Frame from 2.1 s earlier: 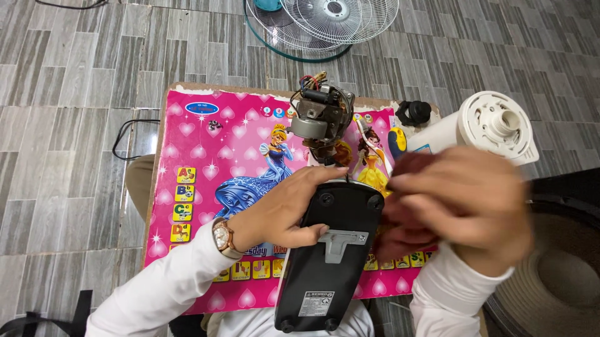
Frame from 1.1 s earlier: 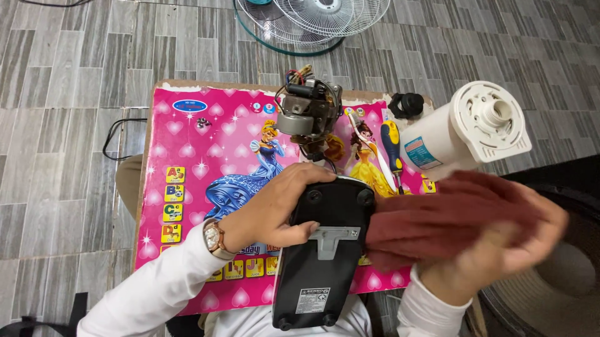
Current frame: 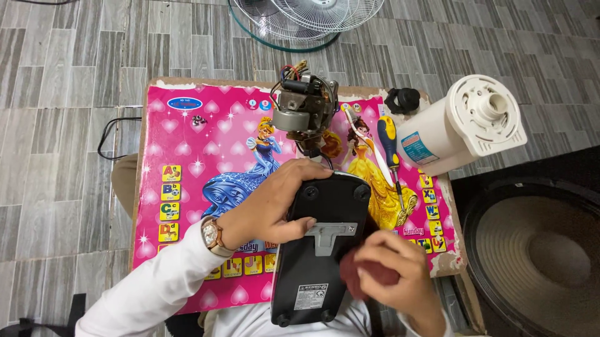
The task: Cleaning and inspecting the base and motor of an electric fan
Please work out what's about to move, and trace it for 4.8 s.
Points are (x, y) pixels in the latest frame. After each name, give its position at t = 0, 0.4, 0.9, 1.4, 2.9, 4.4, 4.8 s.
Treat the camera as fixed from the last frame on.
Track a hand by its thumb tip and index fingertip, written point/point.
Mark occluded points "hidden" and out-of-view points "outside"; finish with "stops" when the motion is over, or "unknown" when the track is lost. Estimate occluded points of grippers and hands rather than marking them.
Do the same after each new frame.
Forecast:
dark red cloth: (366, 271) (373, 256) (369, 256) (368, 256) (380, 233) (361, 256) (349, 252)
right hand: (362, 271)/(362, 256) (372, 229)/(373, 202) (368, 226)/(368, 203) (367, 225)/(367, 202) (366, 210)/(364, 181) (351, 253)/(355, 246) (344, 259)/(345, 250)

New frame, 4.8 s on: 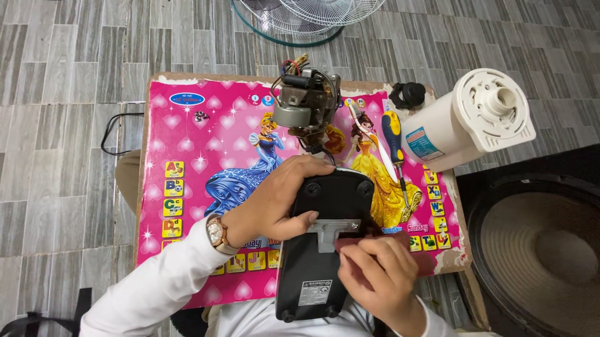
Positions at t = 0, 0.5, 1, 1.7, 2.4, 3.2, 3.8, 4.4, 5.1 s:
dark red cloth: (351, 249) (392, 253) (386, 260) (379, 248) (365, 229) (323, 216) (376, 237) (375, 270) (375, 277)
left hand: (314, 218)/(329, 172) (313, 217)/(328, 172) (314, 215)/(328, 172) (315, 217)/(329, 171) (315, 208)/(330, 172) (309, 204)/(329, 172) (311, 203)/(328, 170) (312, 211)/(309, 167) (296, 261)/(325, 235)
right hand: (346, 256)/(346, 247) (338, 269)/(337, 263) (332, 280)/(330, 274) (373, 247)/(380, 235) (359, 230)/(358, 219) (315, 236)/(317, 223) (295, 262)/(289, 243) (305, 323)/(299, 317) (306, 318)/(300, 310)

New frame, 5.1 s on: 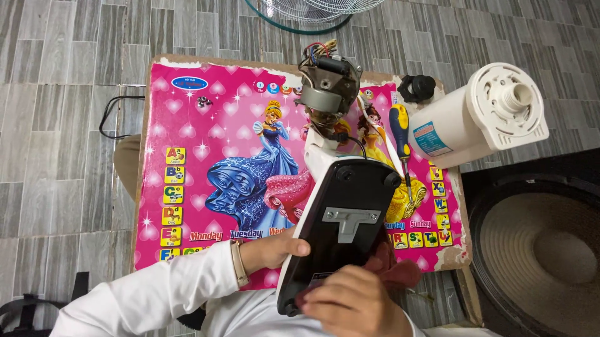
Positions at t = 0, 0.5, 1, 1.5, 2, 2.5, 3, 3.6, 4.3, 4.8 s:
dark red cloth: (386, 271) (352, 261) (357, 260) (364, 255) (353, 258) (368, 259) (373, 257) (388, 255) (343, 253) (390, 255)
left hand: (304, 252)/(331, 227) (303, 247)/(331, 217) (308, 253)/(333, 218) (305, 251)/(326, 215) (307, 249)/(329, 216) (303, 250)/(325, 214) (304, 248)/(329, 212) (303, 232)/(329, 210) (298, 221)/(327, 212) (305, 223)/(329, 215)
right hand: (315, 310)/(310, 302) (343, 258)/(346, 251) (337, 253)/(345, 261) (348, 252)/(357, 260) (339, 254)/(349, 260) (371, 235)/(381, 237) (351, 285)/(356, 280) (302, 282)/(299, 276) (330, 245)/(335, 238) (315, 260)/(315, 247)

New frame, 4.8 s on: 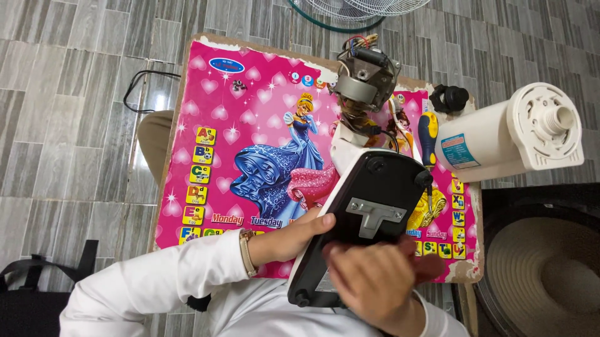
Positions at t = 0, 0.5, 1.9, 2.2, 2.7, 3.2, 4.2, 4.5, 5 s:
dark red cloth: (417, 262) (418, 268) (374, 256) (406, 272) (421, 270) (423, 270) (378, 258) (368, 239) (375, 256)
left hand: (329, 219)/(351, 214) (334, 228)/(354, 218) (334, 228)/(359, 213) (330, 226)/(356, 216) (336, 226)/(358, 213) stops
right hand: (336, 257)/(340, 244) (343, 263)/(343, 248) (354, 243)/(361, 234) (321, 282)/(316, 272) (344, 261)/(344, 250) (350, 262)/(345, 251) (364, 258)/(378, 248) (356, 242)/(365, 235) (362, 250)/(369, 247)

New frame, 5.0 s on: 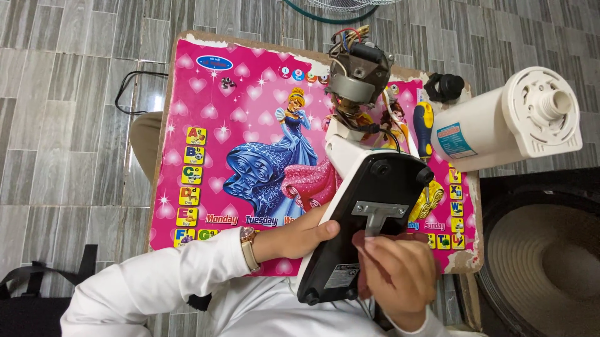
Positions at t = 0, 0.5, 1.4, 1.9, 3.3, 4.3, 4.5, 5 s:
fan body with black base and exposed motor: (367, 226) (365, 226) (351, 213) (342, 207) (349, 217) stops
dark red cloth: (371, 253) (399, 263) (400, 236) (393, 240) (378, 285) (375, 286) (373, 284) (379, 285)
left hand: (334, 226)/(356, 205) (335, 225)/(358, 204) (318, 239)/(331, 221) (311, 231)/(318, 219) (320, 241)/(339, 215) (323, 243)/(340, 218) (321, 239)/(339, 214) (329, 219)/(338, 203)
right hand: (359, 246)/(365, 244) (328, 291)/(322, 285) (389, 219)/(402, 213) (370, 236)/(376, 219) (371, 257)/(374, 214) (370, 257)/(369, 220) (366, 254)/(368, 219) (386, 250)/(404, 222)

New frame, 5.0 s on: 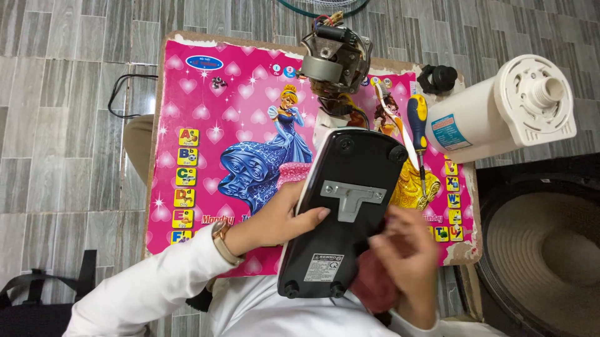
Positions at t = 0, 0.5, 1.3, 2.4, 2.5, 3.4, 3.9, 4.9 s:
fan body with black base and exposed motor: (343, 212) (340, 216) (335, 204) (315, 190) (315, 190) (294, 190) (300, 187) (333, 191)
dark red cloth: (375, 279) (380, 249) (363, 227) (378, 232) (378, 234) (368, 241) (385, 239) (415, 223)
left hand: (321, 215)/(330, 198) (317, 219)/(322, 206) (303, 224)/(326, 195) (282, 196)/(296, 177) (281, 194)/(293, 176) (267, 187)/(295, 176) (267, 178)/(297, 174) (321, 237)/(348, 204)
right hand: (381, 244)/(399, 215) (299, 276)/(301, 268) (333, 225)/(342, 227) (308, 253)/(318, 264) (306, 261)/(317, 272) (331, 268)/(322, 276) (363, 272)/(365, 274) (420, 236)/(414, 223)

